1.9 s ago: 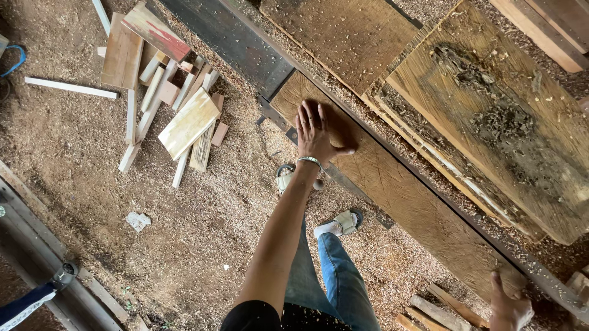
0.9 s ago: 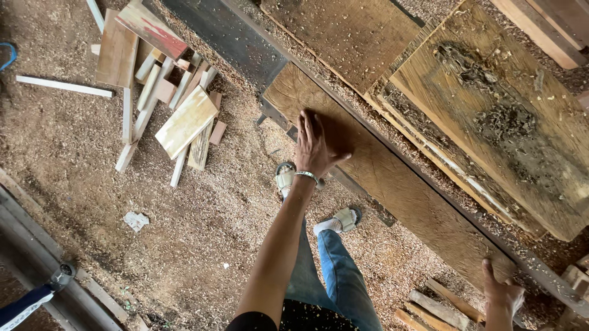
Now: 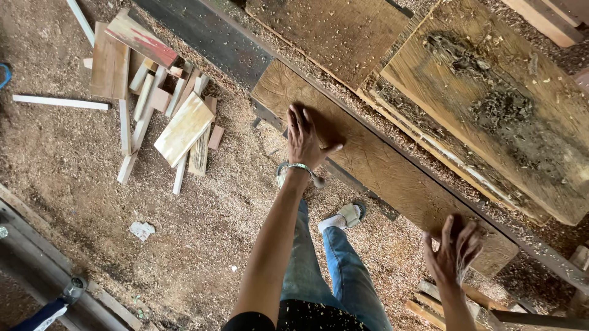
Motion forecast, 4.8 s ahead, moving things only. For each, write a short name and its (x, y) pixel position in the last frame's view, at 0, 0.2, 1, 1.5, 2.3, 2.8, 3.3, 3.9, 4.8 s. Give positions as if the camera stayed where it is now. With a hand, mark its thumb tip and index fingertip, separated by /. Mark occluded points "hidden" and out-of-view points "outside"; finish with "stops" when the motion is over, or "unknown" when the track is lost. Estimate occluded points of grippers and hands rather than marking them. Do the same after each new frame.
long brown wooden plank: (384, 170) (382, 167) (374, 166) (372, 164) (363, 161) (357, 156) (354, 153) (351, 151) (343, 145)
left hand: (342, 151)/(303, 108) (340, 151)/(301, 106) (334, 146)/(294, 102) (300, 108)/(279, 90) (260, 89)/(248, 73) (259, 83)/(246, 69) (266, 83)/(244, 64) (269, 80)/(240, 61) (267, 77)/(237, 59)
right hand: (425, 234)/(454, 216) (415, 228)/(426, 202) (408, 226)/(420, 199) (403, 224)/(416, 197) (399, 224)/(410, 198) (393, 221)/(406, 195) (390, 220)/(403, 194) (388, 219)/(400, 192) (383, 213)/(395, 187)

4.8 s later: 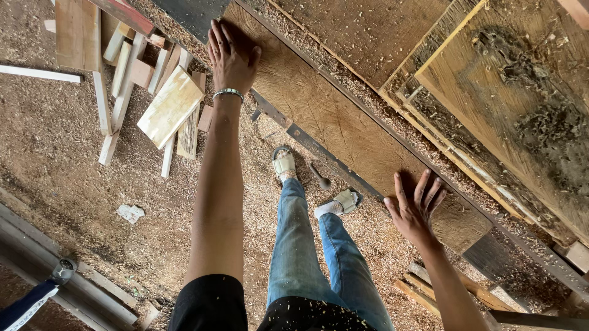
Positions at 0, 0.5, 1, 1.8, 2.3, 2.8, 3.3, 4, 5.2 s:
long brown wooden plank: (348, 131) (340, 125) (332, 119) (324, 111) (324, 110) (326, 111) (322, 110) (315, 105) (310, 101)
left hand: (259, 48)/(220, 24) (255, 42)/(216, 16) (270, 60)/(211, 14) (266, 52)/(212, 16) (263, 50)/(215, 17) (269, 38)/(224, 8) (283, 54)/(222, 14) (273, 52)/(219, 16) (264, 45)/(218, 9)
right hand: (386, 202)/(398, 174) (381, 198)/(394, 171) (380, 196)/(393, 168) (379, 191)/(392, 163) (378, 190)/(391, 162) (377, 188)/(391, 161) (368, 184)/(383, 156) (438, 218)/(465, 222) (431, 208)/(463, 212)

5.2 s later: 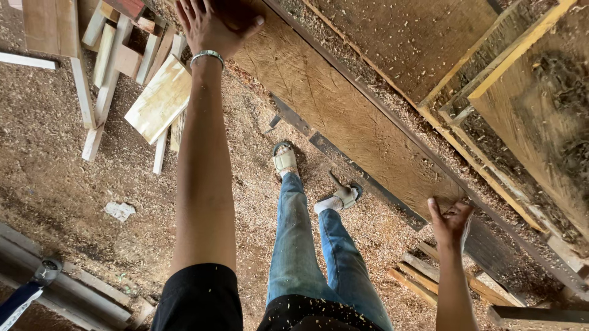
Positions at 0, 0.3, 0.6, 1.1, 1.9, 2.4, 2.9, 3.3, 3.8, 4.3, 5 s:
long brown wooden plank: (311, 90) (310, 86) (308, 91) (306, 81) (311, 87) (310, 86) (308, 86) (302, 79) (292, 72) (286, 70) (272, 63)
left hand: (264, 26)/outside (261, 26)/outside (258, 23)/outside (259, 16)/outside (307, 76)/(257, 6) (303, 72)/(256, 3) (302, 78)/(250, 13) (295, 73)/(243, 3) (287, 63)/outside (282, 63)/(235, 6) (280, 65)/outside
right hand: (428, 200)/(458, 203) (427, 199)/(458, 202) (424, 197)/(453, 200) (424, 194)/(457, 196) (426, 193)/(459, 195) (423, 191)/(458, 195) (339, 154)/(351, 129) (330, 153)/(349, 124) (313, 156)/(340, 117) (322, 139)/(341, 106) (288, 123)/(307, 78)

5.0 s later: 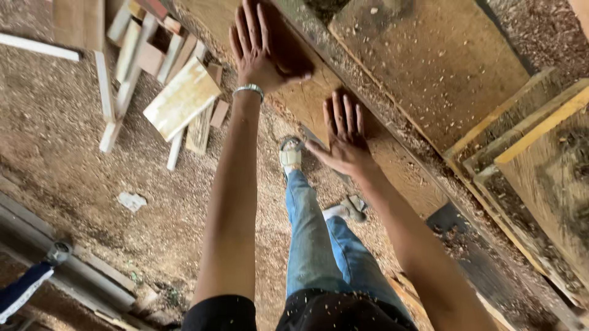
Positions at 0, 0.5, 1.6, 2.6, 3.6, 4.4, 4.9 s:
long brown wooden plank: (296, 85) (291, 72) (289, 68) (270, 66) (285, 76) (280, 71) (275, 64)
left hand: (303, 86)/(259, 14) (305, 82)/(253, 12) (302, 78)/(251, 6) (300, 82)/(251, 8) (291, 74)/(240, 1) (282, 69)/(254, 4) (314, 79)/(252, 23)
right hand: (307, 143)/(329, 101) (305, 145)/(327, 99) (302, 144)/(324, 95) (308, 160)/(316, 112) (296, 162)/(301, 109) (292, 157)/(296, 105) (331, 162)/(340, 132)

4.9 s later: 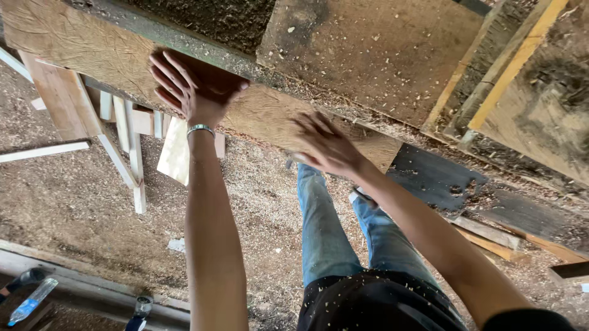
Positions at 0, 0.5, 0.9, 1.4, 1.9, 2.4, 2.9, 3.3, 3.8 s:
long brown wooden plank: (202, 90) (206, 85) (199, 87) (188, 88) (172, 80) (153, 70) (139, 63) (136, 58) (139, 53)
left hand: (247, 88)/(169, 61) (252, 87)/(168, 56) (239, 83)/(157, 50) (200, 81)/(132, 50) (260, 82)/(206, 70) (239, 73)/(197, 61) (235, 69)/(193, 57) (222, 64)/(179, 51) (211, 55)/(168, 42)
right hand: (297, 159)/(292, 128) (318, 177)/(315, 137) (308, 177)/(307, 131) (296, 177)/(296, 128) (301, 143)/(297, 113) (291, 140)/(284, 115) (289, 134)/(280, 112) (281, 130)/(272, 104) (269, 150)/(265, 96)

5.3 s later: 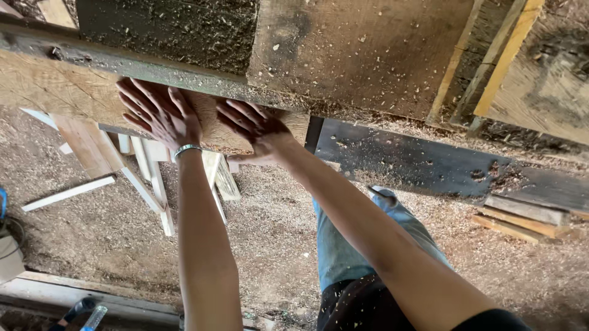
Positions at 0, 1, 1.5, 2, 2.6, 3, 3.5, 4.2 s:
long brown wooden plank: (94, 97) (107, 112) (103, 118) (175, 120) (321, 91) (534, 94) outside (423, 225)
left hand: (167, 86)/(127, 81) (169, 115)/(176, 143) (147, 121)/(157, 126) (237, 102)/(245, 123) (328, 139)/(306, 119) (541, 198)/(477, 169) outside (328, 231)/(352, 172)
right hand: (228, 164)/(219, 117) (409, 226)/(405, 214) (404, 225)/(404, 207) (337, 167)/(349, 154) (471, 223)/(475, 210) outside (585, 248)/outside (488, 267)/(496, 256)

